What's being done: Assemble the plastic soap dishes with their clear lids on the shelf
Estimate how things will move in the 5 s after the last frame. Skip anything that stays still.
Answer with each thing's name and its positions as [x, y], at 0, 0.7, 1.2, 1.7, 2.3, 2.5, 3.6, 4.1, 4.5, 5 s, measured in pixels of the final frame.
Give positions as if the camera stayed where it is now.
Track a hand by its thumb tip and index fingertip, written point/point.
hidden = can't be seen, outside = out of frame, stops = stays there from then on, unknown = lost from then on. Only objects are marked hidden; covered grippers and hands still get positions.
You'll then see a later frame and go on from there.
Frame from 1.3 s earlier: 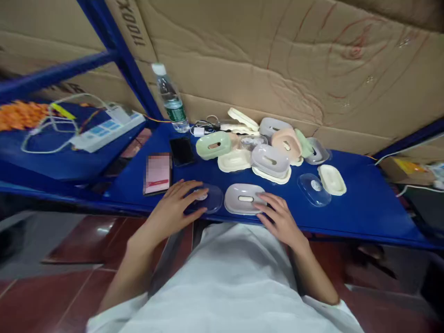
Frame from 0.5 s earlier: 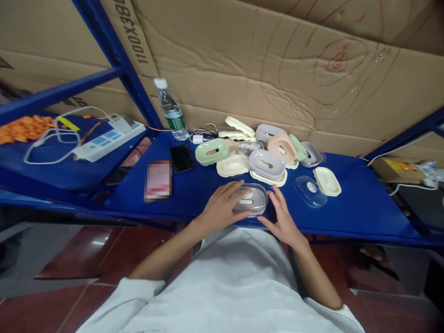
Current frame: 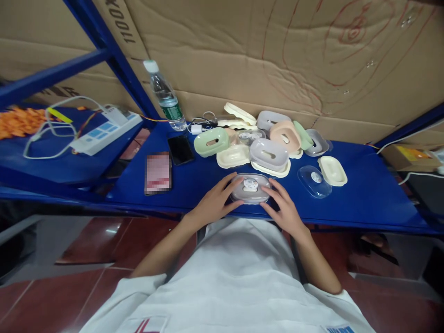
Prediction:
clear plastic lid: [250, 187] [262, 198] [377, 172] [366, 182] stops
lavender soap dish: [250, 190] [261, 200] [374, 175] [364, 184] stops
cream soap dish base: [233, 156] [233, 156] [233, 156] [233, 156] [233, 156] [233, 156] [249, 200] [254, 202] [253, 203] [254, 197]
clear plastic lid: hidden hidden hidden hidden hidden hidden [224, 167] [224, 167] [224, 167] [233, 162]
left hand: [241, 202]/[244, 177] [245, 215]/[250, 183] [242, 205]/[248, 182] [241, 205]/[247, 196] [238, 193]/[243, 181] [231, 176]/[234, 166] [235, 214]/[239, 207] [239, 211]/[246, 206] [219, 195]/[228, 186] [231, 188]/[243, 178]
right hand: [263, 203]/[261, 187] [269, 217]/[273, 195] [355, 190]/[392, 182] [356, 190]/[385, 185] [338, 192]/[347, 184] [338, 193]/[346, 185] [342, 193]/[342, 188] [309, 194]/[312, 185] [298, 208]/[293, 201] [261, 217]/[253, 208]

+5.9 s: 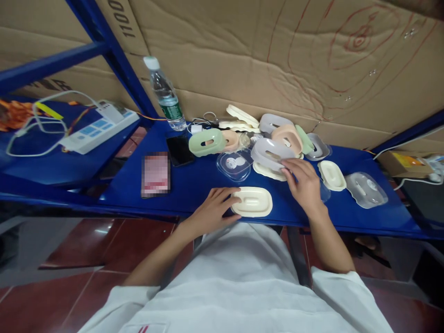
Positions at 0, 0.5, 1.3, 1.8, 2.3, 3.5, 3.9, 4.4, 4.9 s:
lavender soap dish: [271, 155] [261, 193] [253, 200] [248, 204] [251, 207] [249, 195] [251, 193] stops
clear plastic lid: [234, 166] [234, 166] [234, 166] [235, 167] [216, 187] [248, 191] [251, 188] stops
left hand: [238, 214]/[242, 203] [241, 218]/[239, 189] [241, 217]/[247, 198] [224, 182]/[234, 167] [210, 205]/[218, 189] [236, 206]/[245, 194] [238, 204]/[249, 193] [237, 200]/[245, 192] [237, 200]/[243, 191]
right hand: [283, 172]/[278, 163] [278, 212]/[272, 204] [260, 220]/[255, 207] [257, 224]/[252, 212] [263, 223]/[256, 213] [258, 212]/[254, 196] [260, 208]/[259, 193] stops

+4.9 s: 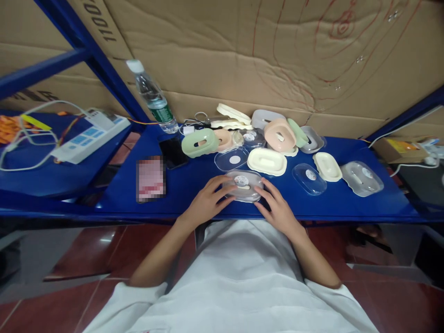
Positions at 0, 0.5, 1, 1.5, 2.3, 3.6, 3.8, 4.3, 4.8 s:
lavender soap dish: [243, 188] [244, 187] [260, 197] [350, 145] [347, 150] stops
clear plastic lid: [243, 184] [244, 183] [262, 192] [350, 142] [348, 147] stops
cream soap dish base: [267, 161] [267, 161] [267, 161] [267, 161] [267, 161] [267, 161] [267, 161] [269, 162] [241, 202]
peach soap dish: [280, 136] [280, 136] [280, 136] [280, 136] [280, 136] [280, 136] [280, 136] [278, 137] [276, 196]
left hand: [233, 197]/[238, 188] [232, 198]/[240, 188] [229, 200]/[231, 180] [233, 199]/[239, 193] [235, 200]/[238, 196] [234, 195]/[236, 175] [233, 197]/[239, 180] [256, 169]/[260, 166] [221, 214]/[232, 210]
right hand: [258, 204]/[254, 186] [257, 204]/[255, 185] [271, 215]/[271, 187] [350, 141]/[356, 142] [296, 182]/[301, 171] [294, 164]/[293, 149] [293, 142]/[297, 128] [293, 139]/[293, 132] [293, 189]/[288, 183]

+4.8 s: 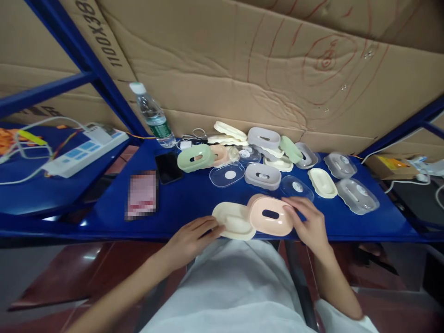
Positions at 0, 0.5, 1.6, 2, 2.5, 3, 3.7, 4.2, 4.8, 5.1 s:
cream soap dish base: [234, 221] [231, 208] hidden hidden hidden hidden hidden hidden hidden hidden
peach soap dish: [270, 215] [250, 216] [242, 212] [240, 211] [240, 215] [241, 213] [241, 214] [240, 214] [302, 199] [332, 218]
clear plastic lid: [297, 189] [297, 189] [297, 189] [292, 194] [238, 214] [237, 210] [238, 212] [238, 212] [305, 196] [335, 216]
left hand: [212, 233]/[224, 229] [228, 230]/[234, 216] [230, 231]/[234, 222] [229, 226]/[229, 220] [228, 228]/[230, 203] [229, 227]/[233, 205] [229, 226]/[233, 206] [228, 224]/[233, 205] [229, 226]/[234, 206] [229, 226]/[235, 214]
right hand: [287, 208]/[282, 201] [258, 222]/[254, 203] [271, 217]/[270, 199] [294, 205]/[300, 192] [254, 232]/[246, 213] [254, 228]/[247, 210] [254, 229]/[247, 211] [253, 229]/[247, 211] [312, 214]/[318, 196] [341, 230]/[347, 215]

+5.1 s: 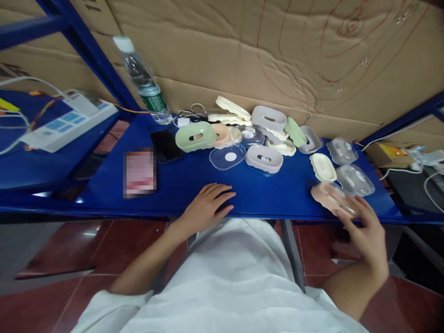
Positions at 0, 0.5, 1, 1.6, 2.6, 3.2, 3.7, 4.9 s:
peach soap dish: [333, 201] [348, 191] [356, 194] stops
clear plastic lid: [336, 199] [351, 189] [358, 192] stops
cream soap dish base: [323, 167] [323, 167] [323, 165] [300, 191] [252, 210] hidden hidden hidden
green soap dish: [196, 137] [196, 137] [196, 137] [196, 137] [243, 195] [237, 193] [239, 194] [240, 196]
clear plastic lid: [228, 156] [228, 156] [228, 156] [228, 156] [228, 156] [231, 166] [229, 180] [242, 193]
left hand: [231, 206]/[237, 195] [231, 206]/[236, 198] [228, 183]/[226, 173] [211, 165]/[210, 152] [238, 211]/[244, 205] [210, 186]/[223, 174] [205, 181]/[206, 184] [233, 215]/[234, 179]
right hand: [338, 212]/[345, 199] [342, 196]/[363, 189] [304, 179]/[309, 168] [293, 201]/[291, 194] [256, 213]/[251, 197] [253, 211]/[245, 198] [254, 211]/[268, 188] [249, 211]/[240, 199]

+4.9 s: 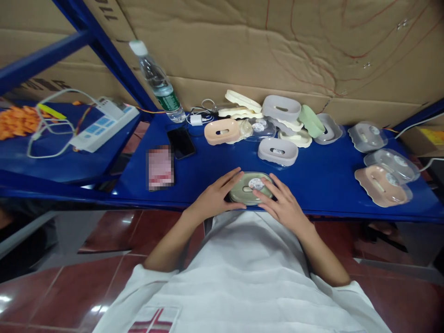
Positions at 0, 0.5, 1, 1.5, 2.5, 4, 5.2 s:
green soap dish: [250, 189] [255, 190] [327, 169] [338, 162] stops
clear plastic lid: [252, 186] [256, 187] [330, 167] [341, 159] stops
peach soap dish: [222, 131] [222, 131] [222, 131] [224, 129] [221, 140] [218, 139] [217, 151]
cream soap dish base: [245, 130] [245, 130] [245, 130] [245, 130] [245, 130] [241, 150] [226, 181]
left hand: [244, 207]/[245, 172] [244, 206]/[248, 174] [235, 164]/[239, 149] [222, 144]/[225, 133] [227, 155]/[227, 137] [236, 165]/[232, 163] [225, 165]/[227, 160]
right hand: [260, 204]/[251, 192] [265, 206]/[256, 193] [328, 181]/[340, 164] [274, 167]/[270, 154] [266, 158]/[271, 149] [256, 162]/[253, 151] [241, 189]/[235, 182]

